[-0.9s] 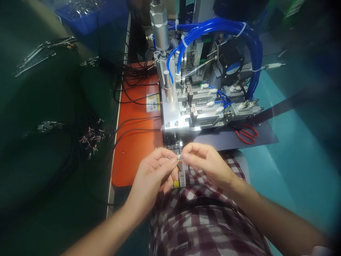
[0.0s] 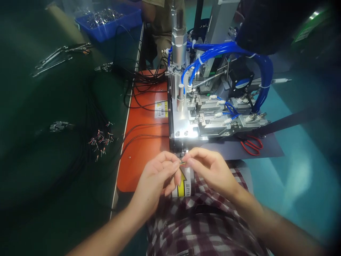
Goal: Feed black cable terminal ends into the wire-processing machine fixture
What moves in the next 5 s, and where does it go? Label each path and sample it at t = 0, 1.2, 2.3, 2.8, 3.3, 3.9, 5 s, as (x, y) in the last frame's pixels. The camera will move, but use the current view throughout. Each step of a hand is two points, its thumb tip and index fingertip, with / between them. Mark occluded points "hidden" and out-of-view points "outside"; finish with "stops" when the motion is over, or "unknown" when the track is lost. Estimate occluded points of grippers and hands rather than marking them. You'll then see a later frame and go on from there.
black cable with stripped colored wire ends: (182, 163) (185, 167) (188, 170) (188, 169) (190, 175) (188, 167) (190, 156)
left hand: (179, 161)/(178, 166) (183, 164)/(181, 170) (184, 168)/(183, 168) (185, 170)/(184, 170) (190, 176)/(188, 174) (187, 169)/(184, 177) (182, 160)/(186, 160)
right hand: (186, 161)/(183, 165) (191, 165)/(190, 168) (191, 172)/(189, 169) (192, 167)/(192, 170) (190, 172)/(194, 177) (191, 164)/(193, 170) (196, 150)/(200, 160)

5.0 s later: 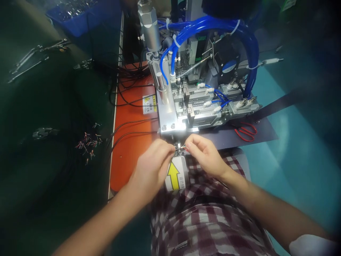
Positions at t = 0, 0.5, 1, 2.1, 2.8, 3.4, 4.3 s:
left hand: (171, 155)/(175, 154) (166, 155)/(176, 146) stops

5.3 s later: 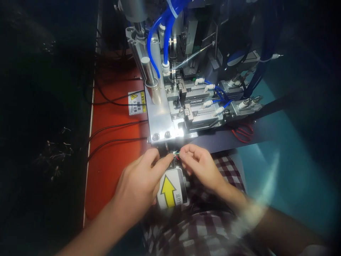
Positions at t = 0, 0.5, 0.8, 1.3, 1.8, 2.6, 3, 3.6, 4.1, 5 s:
right hand: (179, 153)/(182, 159) (181, 160)/(182, 164) (180, 158)/(182, 160) (180, 153)/(182, 156) (180, 154)/(181, 157) (179, 152)/(181, 156) (178, 153)/(180, 156) (178, 151)/(178, 155) (178, 152)/(181, 158) (182, 153)/(183, 156)

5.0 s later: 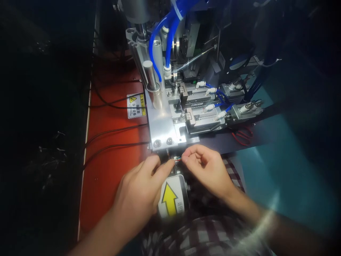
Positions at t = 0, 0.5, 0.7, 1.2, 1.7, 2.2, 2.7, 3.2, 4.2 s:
right hand: (183, 158)/(185, 162) (183, 158)/(184, 163) (182, 156)/(182, 163) (183, 161)/(184, 167) (183, 158)/(183, 163) (183, 157)/(184, 163) (184, 157)/(184, 163) (182, 165)/(182, 170) (182, 156)/(183, 162)

